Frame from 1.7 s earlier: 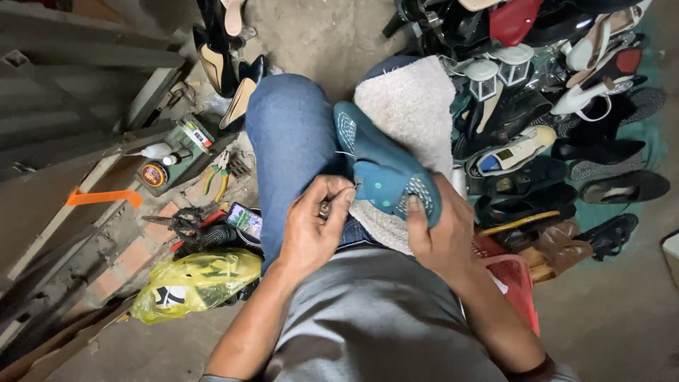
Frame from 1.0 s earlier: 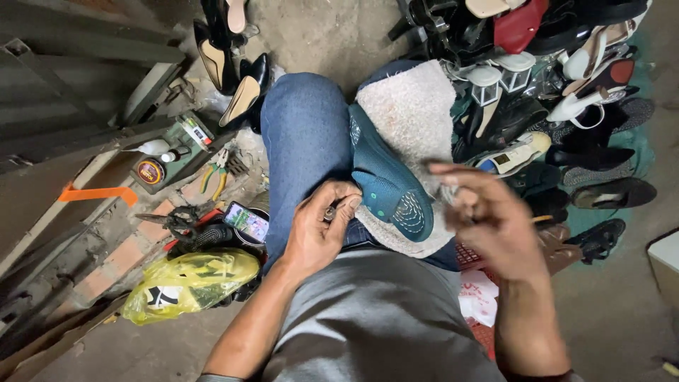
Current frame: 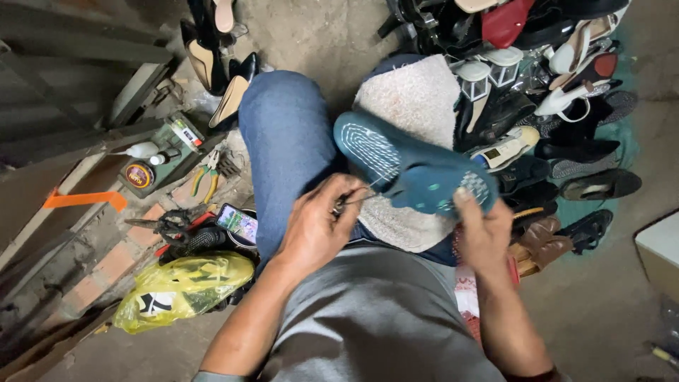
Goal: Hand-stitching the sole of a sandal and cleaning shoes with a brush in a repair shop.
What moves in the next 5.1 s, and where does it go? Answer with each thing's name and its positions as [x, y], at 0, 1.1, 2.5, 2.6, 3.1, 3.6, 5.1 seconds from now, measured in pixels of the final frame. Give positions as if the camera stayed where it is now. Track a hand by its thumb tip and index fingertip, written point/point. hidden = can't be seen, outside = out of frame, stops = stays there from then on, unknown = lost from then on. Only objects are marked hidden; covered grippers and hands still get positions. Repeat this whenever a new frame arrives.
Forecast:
teal sandal with white stitching: [416, 168] [424, 168] [401, 200] [402, 200] [373, 209] [380, 211] [389, 215]
wooden-handled stitching awl: [339, 207] [387, 190] [352, 213] [353, 212] hidden hidden [291, 233]
white stitching thread: hidden hidden hidden hidden [413, 199] [456, 253] [353, 209]
left hand: [364, 197]/[362, 189] [385, 204]/[406, 192] [371, 211]/[354, 227] [374, 209]/[360, 228] [345, 218]/[345, 200] [354, 214]/[350, 224] [318, 224]/[305, 247]
right hand: [462, 188]/[455, 203] [485, 179]/[472, 180] [413, 235]/[416, 233] [416, 236]/[420, 231] [510, 181]/[525, 171] [466, 254]/[455, 255] [462, 276]/[446, 276]

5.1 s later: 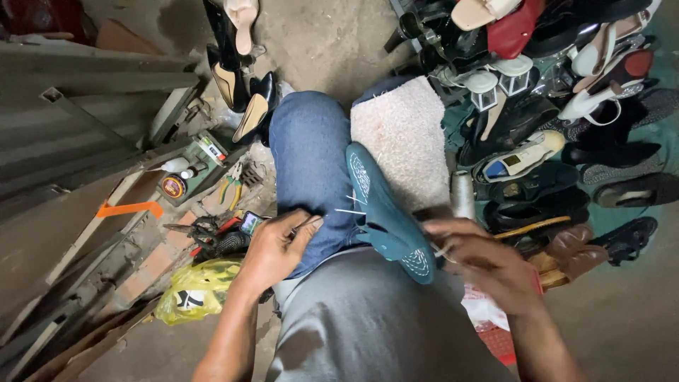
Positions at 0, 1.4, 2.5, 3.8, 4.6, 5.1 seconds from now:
teal sandal with white stitching: [386, 214] [408, 193] [401, 186] [369, 204] [377, 208] [417, 184]
wooden-handled stitching awl: [294, 232] [362, 196] [364, 182] hidden hidden [365, 213]
white stitching thread: [351, 209] hidden hidden [396, 217] [411, 231] hidden
left hand: [319, 224]/[307, 245] [363, 199]/[374, 198] [362, 193]/[370, 196] [344, 205]/[347, 208] [348, 216]/[350, 217] [376, 204]/[377, 201]
right hand: [459, 274]/[445, 274] [463, 206]/[450, 223] [458, 191]/[456, 225] [403, 222]/[406, 224] [392, 291]/[402, 258] [449, 214]/[450, 225]

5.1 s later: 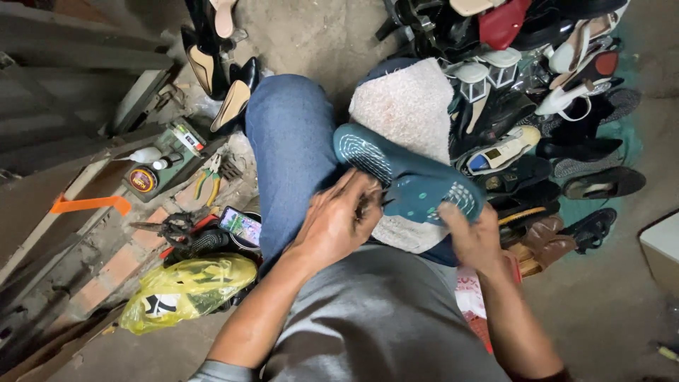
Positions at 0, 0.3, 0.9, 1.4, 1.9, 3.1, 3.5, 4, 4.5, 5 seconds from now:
teal sandal with white stitching: [410, 176] [416, 176] [413, 177] [413, 178] [414, 180] [363, 189] [372, 193] [376, 194] [348, 203] [353, 203]
wooden-handled stitching awl: [361, 208] [346, 196] [383, 201] [379, 202] [375, 200] hidden hidden hidden [317, 206] [263, 220]
white stitching thread: hidden hidden hidden hidden hidden hidden hidden hidden [380, 204] [310, 202]
left hand: [372, 198]/[373, 195] [352, 205]/[357, 188] [381, 220]/[395, 211] [379, 221]/[398, 209] [374, 223]/[393, 205] [328, 197]/[323, 198] [344, 212]/[331, 209] [357, 216]/[333, 213] [340, 211]/[307, 215] [301, 217]/[262, 233]
right hand: [443, 207]/[443, 218] [474, 179]/[467, 192] [475, 181]/[463, 192] [473, 185]/[463, 192] [461, 193]/[447, 208] [396, 272]/[392, 216] [400, 200]/[392, 187] [407, 196]/[397, 180] [405, 214]/[400, 179] [407, 218]/[381, 209]

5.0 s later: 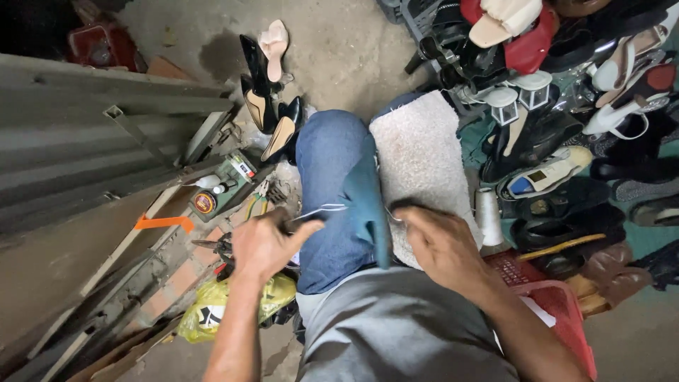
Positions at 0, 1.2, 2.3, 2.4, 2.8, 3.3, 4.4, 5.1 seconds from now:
teal sandal with white stitching: [367, 209] [426, 178] [412, 194] [408, 199] [405, 203] [408, 208] [375, 200] [347, 193]
wooden-handled stitching awl: [291, 225] [359, 189] [359, 203] [357, 206] [353, 207] [360, 211] [316, 259] [317, 240]
white stitching thread: [330, 208] hidden hidden hidden [485, 229] [465, 240] hidden [399, 192]
left hand: [323, 222]/[289, 238] [382, 185]/[370, 188] [375, 208]/[376, 206] [374, 210]/[374, 209] [370, 211]/[371, 204] [380, 211]/[374, 215] [326, 273]/[332, 237] [319, 249]/[323, 220]
right hand: [414, 220]/[390, 213] [468, 202]/[464, 220] [436, 227]/[437, 224] [460, 249]/[450, 240] [571, 223]/[554, 252] [451, 271]/[444, 248] [402, 250]/[398, 244] [366, 268]/[396, 182]

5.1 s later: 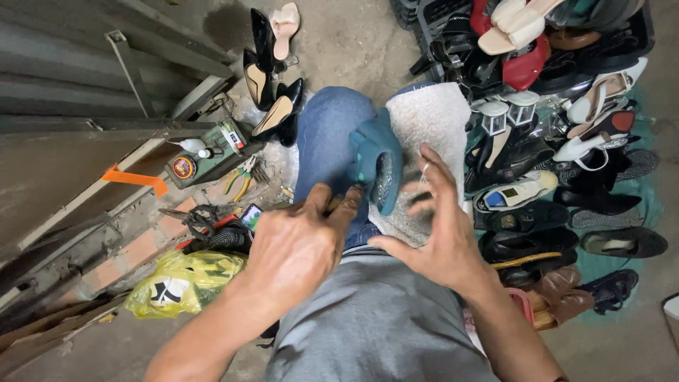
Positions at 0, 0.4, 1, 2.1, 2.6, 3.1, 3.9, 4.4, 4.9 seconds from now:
teal sandal with white stitching: [377, 161] [377, 160] [386, 159] [390, 155] [395, 159] [396, 157] [398, 155] [392, 163] [386, 167]
wooden-handled stitching awl: [336, 204] [336, 210] [336, 197] [349, 169] hidden hidden hidden hidden hidden
left hand: [338, 213]/[345, 186] [337, 221]/[346, 191] [337, 211]/[342, 174] [349, 184]/[347, 180] [348, 177]/[353, 193] [359, 182]/[368, 180] [358, 178]/[367, 181] [348, 198]/[359, 191] [362, 198]/[354, 202]
right hand: [372, 245]/[423, 161] [373, 206]/[399, 134] [366, 187]/[415, 145] [374, 188]/[418, 141] [375, 187]/[418, 146] [376, 186]/[417, 146] [380, 187]/[420, 143] [375, 200]/[413, 151] [383, 197]/[399, 193]

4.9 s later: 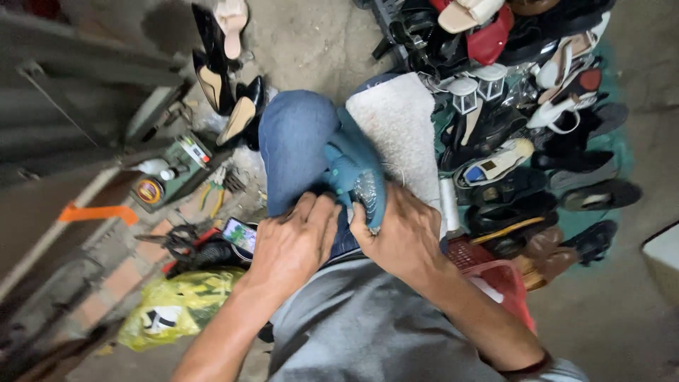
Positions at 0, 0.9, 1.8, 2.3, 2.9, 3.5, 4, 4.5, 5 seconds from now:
teal sandal with white stitching: [355, 170] [381, 177] [363, 174] [365, 175] [376, 176] [361, 178] [353, 177] stops
wooden-handled stitching awl: hidden [312, 203] [309, 208] [316, 208] [315, 210] [259, 261] [305, 236] [310, 233] [334, 222]
white stitching thread: hidden [389, 181] [368, 186] [369, 189] [371, 188] [353, 188] [352, 218] [353, 211] [365, 211]
left hand: [333, 210]/[327, 214] [328, 199]/[318, 192] [321, 203]/[316, 189] [328, 208]/[315, 181] [331, 208]/[315, 182] [296, 257]/[257, 254] [331, 228]/[314, 227] [329, 228]/[318, 227] [364, 220]/[352, 208]
right hand: [357, 203]/[374, 194] [341, 223]/[369, 190] [408, 209]/[391, 211] [385, 199]/[373, 176] [390, 200]/[378, 160] [383, 197]/[378, 181] [408, 211]/[411, 188] [349, 209]/[359, 211] [374, 205]/[379, 205]

